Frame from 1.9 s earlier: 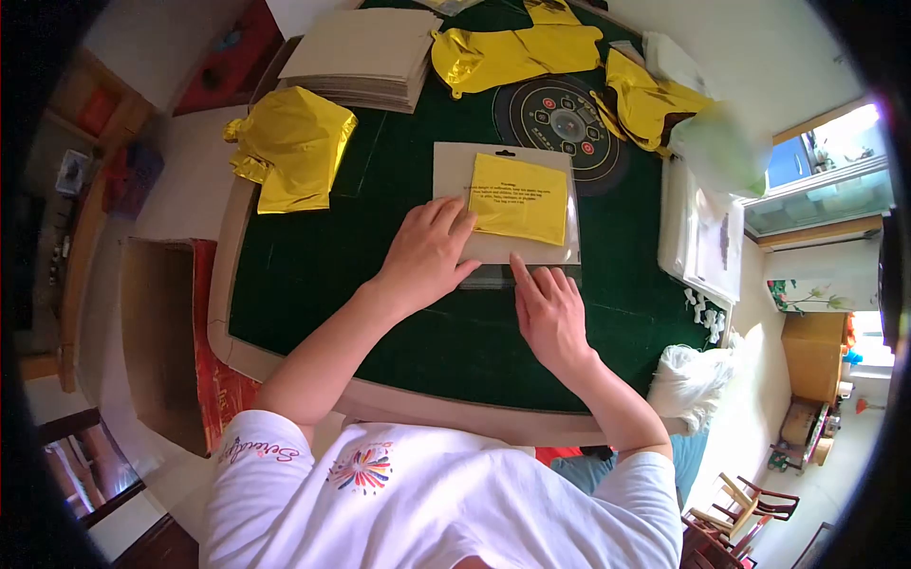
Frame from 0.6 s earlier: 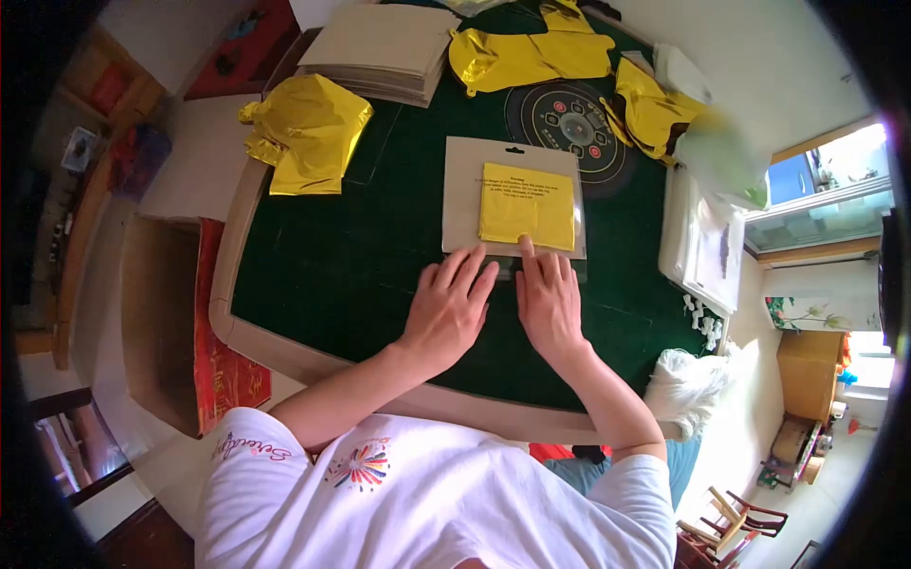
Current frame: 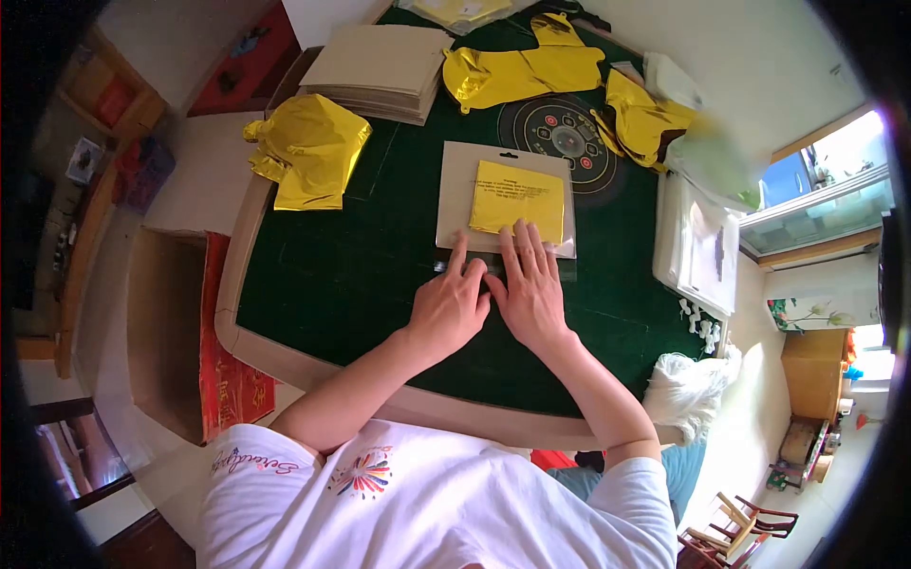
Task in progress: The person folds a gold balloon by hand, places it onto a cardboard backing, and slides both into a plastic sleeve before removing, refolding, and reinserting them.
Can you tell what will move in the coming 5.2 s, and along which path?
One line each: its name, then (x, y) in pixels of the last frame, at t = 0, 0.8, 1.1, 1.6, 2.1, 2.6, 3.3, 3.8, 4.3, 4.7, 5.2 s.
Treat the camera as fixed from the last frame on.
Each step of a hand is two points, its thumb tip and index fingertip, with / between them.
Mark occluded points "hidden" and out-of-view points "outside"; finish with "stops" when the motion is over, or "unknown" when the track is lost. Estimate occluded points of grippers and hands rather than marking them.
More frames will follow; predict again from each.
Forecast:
left hand: (482, 297)/(472, 276) (486, 287)/(490, 259) (487, 287)/(490, 263) (489, 286)/(493, 262) (494, 288)/(496, 262) (500, 277)/(499, 252) (496, 274)/(497, 249) (495, 281)/(497, 255) (501, 276)/(498, 251) (497, 282)/(498, 255) (472, 287)/(471, 271)
right hand: (491, 275)/(510, 229) (498, 266)/(500, 225) (498, 269)/(499, 224) (495, 268)/(492, 224) (492, 266)/(492, 223) (485, 267)/(488, 228) (484, 268)/(485, 227) (485, 265)/(487, 222) (484, 266)/(484, 231) (483, 266)/(483, 226) (491, 262)/(486, 222)

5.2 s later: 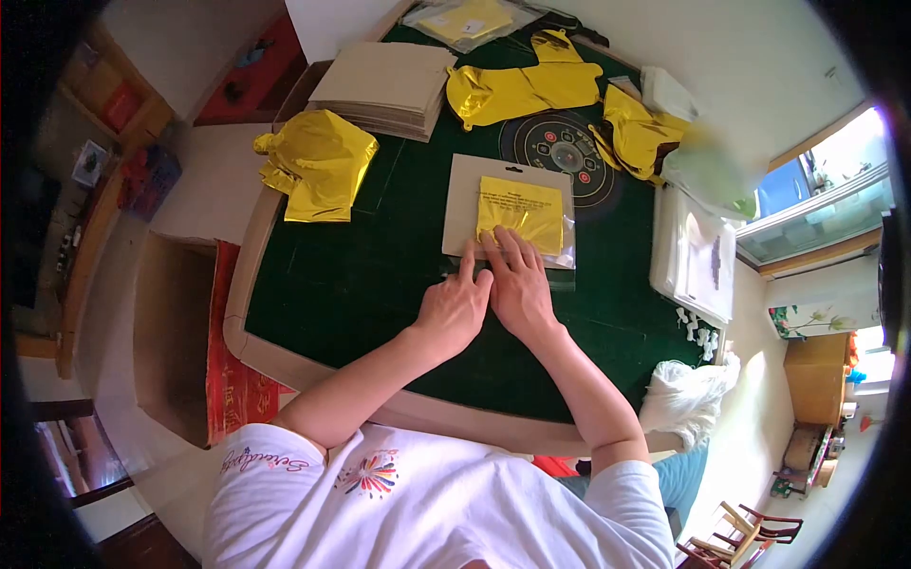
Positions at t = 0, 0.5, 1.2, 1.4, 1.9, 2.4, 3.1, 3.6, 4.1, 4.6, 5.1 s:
left hand: (474, 297)/(473, 282) (474, 296)/(475, 276) (474, 278)/(476, 270) (469, 207)/(460, 197) (472, 223)/(455, 204) (464, 222)/(454, 200) (483, 192)/(479, 153) (483, 194)/(476, 156) (482, 192)/(473, 158) (521, 329)/(535, 302) (533, 325)/(540, 278)
right hand: (493, 273)/(487, 235) (493, 272)/(484, 242) (495, 275)/(485, 248) (500, 276)/(481, 243) (499, 277)/(481, 245) (500, 278)/(481, 245) (498, 278)/(479, 244) (494, 276)/(490, 239) (517, 281)/(536, 243) (793, 227)/(809, 225) (573, 309)/(563, 294)

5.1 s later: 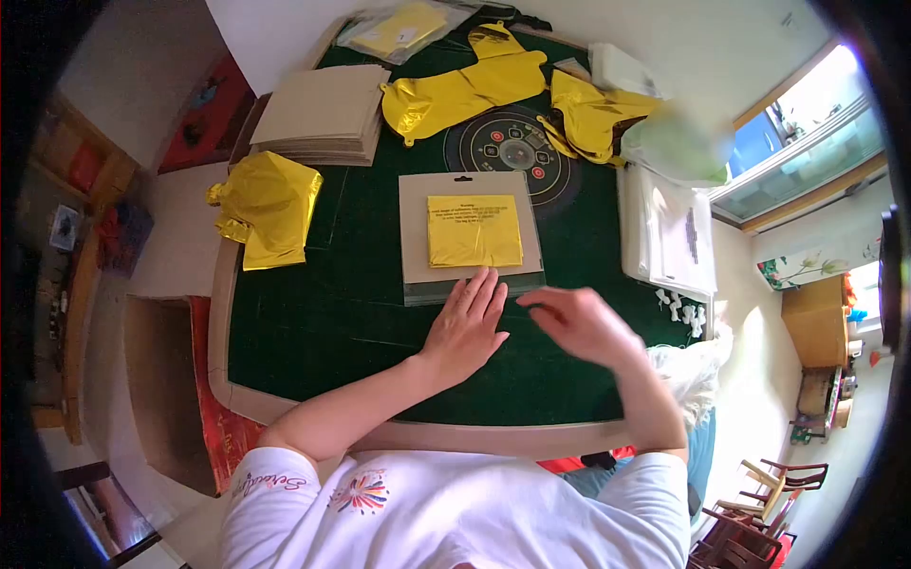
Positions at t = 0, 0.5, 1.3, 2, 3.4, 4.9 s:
clear plastic sleeve with cardboard backing: (470, 236) (469, 234) (466, 234) (466, 233) (465, 254) (464, 251)
left hand: (503, 336)/(501, 288) (508, 332)/(508, 274) (511, 330)/(508, 274) (509, 334)/(507, 290) (422, 261)/(415, 232) (423, 256)/(435, 235)
right hand: (538, 316)/(525, 302) (523, 305)/(530, 254) (518, 276)/(515, 252) (522, 295)/(516, 271) (662, 194)/(658, 181) (474, 328)/(454, 295)

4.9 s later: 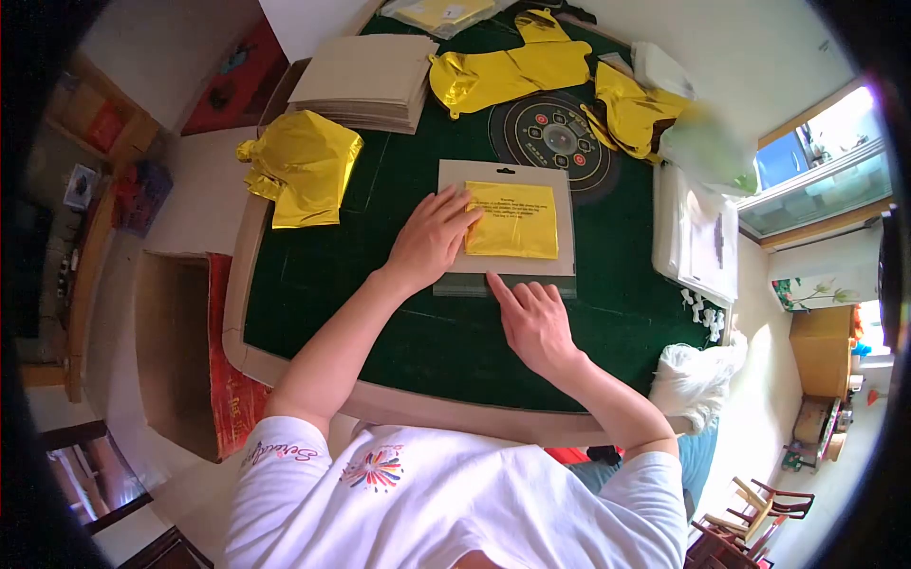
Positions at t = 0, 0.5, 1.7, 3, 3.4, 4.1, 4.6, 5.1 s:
folded gold foil balloon: (511, 220) (511, 220) (517, 195) (507, 270) (503, 274) (503, 316) stops
clear plastic sleeve with cardboard backing: (505, 228) (506, 228) (511, 204) stops
left hand: (463, 228)/(476, 209) (460, 226)/(477, 209) (495, 280)/(490, 240) (498, 326)/(510, 301) (453, 299)/(450, 265) (436, 322)/(446, 305) (447, 331)/(457, 303) (467, 299)/(460, 286)
right hand: (508, 306)/(492, 271) (504, 293)/(488, 254) (522, 282)/(523, 246) (584, 300)/(576, 292) (551, 289)/(551, 286) (561, 331)/(559, 320) (555, 327)/(540, 297) (551, 327)/(545, 288)

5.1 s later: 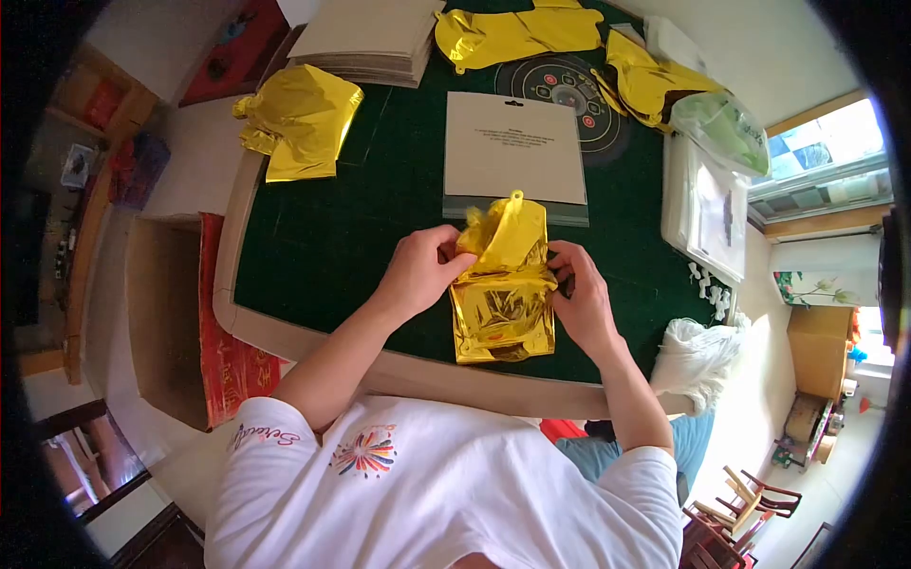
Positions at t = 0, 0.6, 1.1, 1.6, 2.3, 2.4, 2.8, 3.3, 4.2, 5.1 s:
folded gold foil balloon: (504, 277) (510, 203) stops
left hand: (469, 256)/(461, 242) (438, 210)/(442, 197) (453, 211)/(456, 186) (455, 208)/(453, 188) (474, 196)/(466, 197) (480, 196)/(469, 200) (480, 205)/(472, 214) (479, 203)/(467, 209) (476, 176)/(475, 192) (466, 178)/(455, 146)
right hand: (556, 290)/(551, 247) (559, 232)/(558, 199) (554, 198)/(555, 202) (574, 187)/(567, 183) (524, 224)/(537, 186) (523, 225)/(536, 186) (525, 224)/(535, 187) (506, 243)/(493, 209) unknown

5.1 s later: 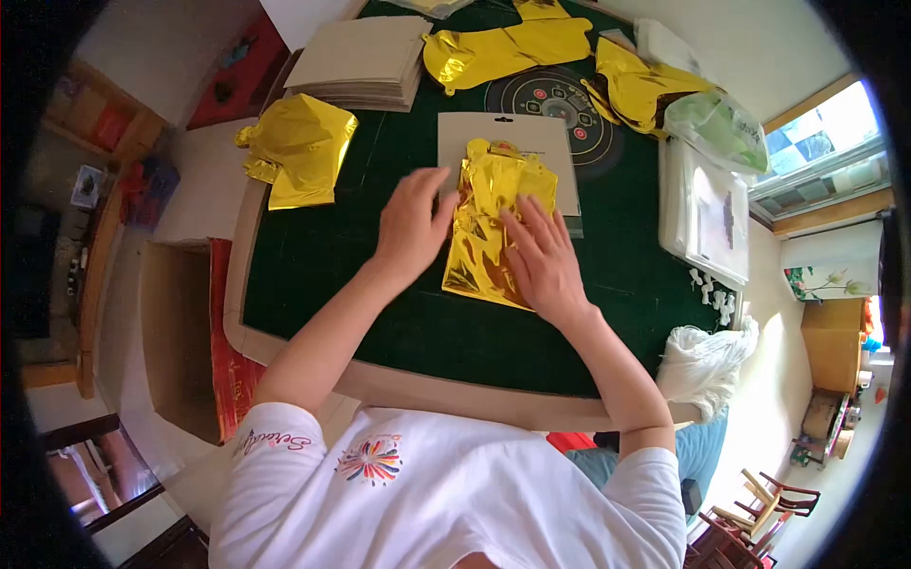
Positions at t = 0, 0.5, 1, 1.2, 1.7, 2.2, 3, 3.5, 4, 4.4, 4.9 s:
left hand: (457, 200)/(445, 168) (486, 245)/(477, 194) (472, 222)/(473, 198) (473, 222)/(476, 197) (473, 223)/(484, 188) (464, 241)/(473, 220) (461, 186)/(457, 177) (477, 208)/(478, 199) (473, 227)/(479, 210) (481, 232)/(483, 211) (481, 236)/(481, 211)
right hand: (508, 249)/(500, 212) (505, 224)/(510, 187) (507, 222)/(509, 188) (498, 233)/(490, 199) (496, 237)/(486, 210) (497, 237)/(487, 209) (492, 242)/(485, 209) (492, 243)/(487, 208) (588, 233)/(584, 223) (558, 255)/(565, 250) (560, 276)/(561, 242)

